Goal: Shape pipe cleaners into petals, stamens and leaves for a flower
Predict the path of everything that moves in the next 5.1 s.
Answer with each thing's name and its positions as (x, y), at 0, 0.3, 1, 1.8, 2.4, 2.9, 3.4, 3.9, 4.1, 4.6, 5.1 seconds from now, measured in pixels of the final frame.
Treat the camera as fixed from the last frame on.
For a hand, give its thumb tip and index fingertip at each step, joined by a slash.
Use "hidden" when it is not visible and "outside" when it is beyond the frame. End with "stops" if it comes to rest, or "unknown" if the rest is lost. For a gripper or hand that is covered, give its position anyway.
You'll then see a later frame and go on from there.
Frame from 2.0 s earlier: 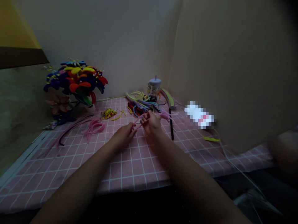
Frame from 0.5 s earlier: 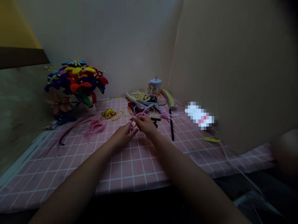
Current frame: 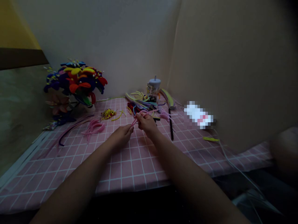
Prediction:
pink pipe cleaner: (136, 121) (137, 121) (138, 123) (139, 122) (140, 125) (139, 122) (131, 116) (133, 120) (133, 119) (131, 121) (130, 123)
left hand: (134, 128)/(134, 133) (134, 130)/(133, 135) (135, 134)/(130, 139) (133, 131)/(128, 138) (136, 134)/(130, 143) (133, 131)/(129, 138) (130, 125)/(127, 131) (132, 126)/(132, 132) (131, 125)/(131, 132) (129, 125)/(123, 131) (131, 123)/(130, 130)
right hand: (136, 113)/(136, 118) (140, 111)/(140, 116) (144, 110)/(146, 113) (146, 109)/(148, 113) (146, 108)/(149, 112) (149, 109)/(151, 105) (157, 103)/(157, 107) (130, 120)/(130, 124) (130, 121)/(131, 123) (131, 124)/(131, 124) (129, 123)/(132, 126)

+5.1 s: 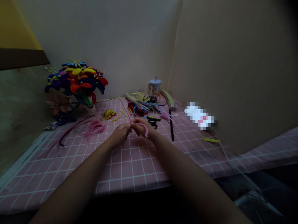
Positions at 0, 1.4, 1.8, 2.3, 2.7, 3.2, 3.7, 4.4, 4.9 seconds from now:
left hand: (131, 124)/(130, 131) (133, 126)/(129, 125) (132, 125)/(129, 123) (132, 125)/(127, 124) (132, 126)/(133, 127) (132, 123)/(129, 124) (130, 122)/(128, 123) (128, 124)/(126, 123) (128, 122)/(125, 122)
right hand: (130, 124)/(133, 126) (130, 127)/(130, 125) (130, 125)/(130, 124) (130, 127)/(132, 127) (130, 128)/(132, 129) (129, 128)/(133, 127) (129, 125)/(133, 126) (129, 127)/(131, 128) (128, 130)/(126, 134)

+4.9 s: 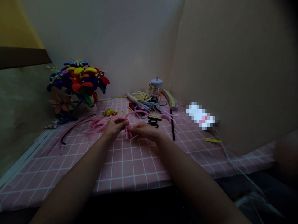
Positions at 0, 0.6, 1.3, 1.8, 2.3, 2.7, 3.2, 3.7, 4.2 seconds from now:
left hand: (129, 121)/(126, 121) (131, 121)/(128, 120) (129, 122)/(126, 120) (132, 124)/(130, 120) (131, 121)/(130, 120) (131, 120)/(130, 120) (133, 125)/(131, 125) (129, 121)/(129, 120) (130, 120)/(129, 120)
right hand: (129, 129)/(127, 134) (127, 130)/(126, 135) (126, 130)/(127, 134) (131, 121)/(131, 121) (132, 119)/(133, 120) (131, 119)/(132, 120) (133, 122)/(136, 124) (130, 123)/(131, 126) (130, 122)/(130, 127)

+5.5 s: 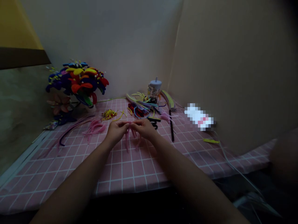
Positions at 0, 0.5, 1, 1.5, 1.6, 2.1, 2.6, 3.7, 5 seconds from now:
pink pipe cleaner: (130, 129) (133, 130) (131, 131) (133, 132) (133, 133) (131, 133) (130, 133) (130, 134) (138, 139)
left hand: (132, 124)/(131, 124) (132, 123)/(133, 121) (131, 123)/(132, 120) (133, 125)/(133, 121) (133, 125)/(133, 121) (131, 125)/(132, 126) (130, 125)/(131, 126) (126, 131)/(128, 131) (137, 142)/(137, 147)
right hand: (131, 125)/(131, 129) (131, 122)/(129, 125) (129, 122)/(129, 129) (130, 123)/(130, 128) (130, 123)/(129, 127) (127, 131)/(127, 135) (129, 135)/(127, 135) (133, 140)/(135, 146) (138, 142)/(140, 146)

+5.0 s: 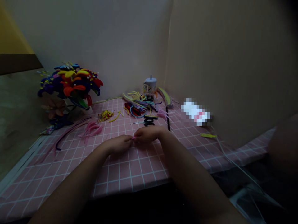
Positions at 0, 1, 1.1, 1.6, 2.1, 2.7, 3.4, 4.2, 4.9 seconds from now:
pink pipe cleaner: (134, 138) (130, 125) (130, 125) (129, 128) (135, 134) (124, 122) (132, 131) (121, 123) (131, 129)
left hand: (134, 142)/(133, 147) (129, 130)/(125, 133) (129, 130)/(125, 133) (128, 133)/(125, 136) (137, 138)/(133, 145) (123, 121)/(121, 128) (132, 135)/(130, 141) (121, 121)/(123, 126) (130, 130)/(124, 138)
right hand: (135, 141)/(137, 146) (133, 119)/(135, 118) (132, 118)/(134, 120) (130, 123)/(130, 123) (132, 126)/(132, 125) (126, 125)/(128, 126) (126, 127)/(129, 127) (121, 125)/(125, 128) (129, 125)/(132, 127)

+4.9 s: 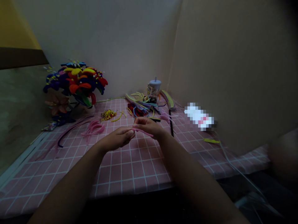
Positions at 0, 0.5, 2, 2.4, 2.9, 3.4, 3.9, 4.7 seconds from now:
pink pipe cleaner: (136, 129) (129, 124) (128, 128) (130, 128) (131, 127) (130, 126) (130, 126) (133, 123)
left hand: (135, 130)/(129, 139) (130, 123)/(131, 129) (128, 131)/(129, 133) (128, 132)/(129, 132) (130, 131)/(131, 132) (131, 127)/(126, 133) (129, 125)/(124, 132) (130, 124)/(128, 130)
right hand: (134, 126)/(136, 128) (130, 124)/(131, 125) (129, 129)/(128, 130) (130, 127)/(132, 129) (131, 127)/(132, 128) (130, 124)/(130, 124) stops

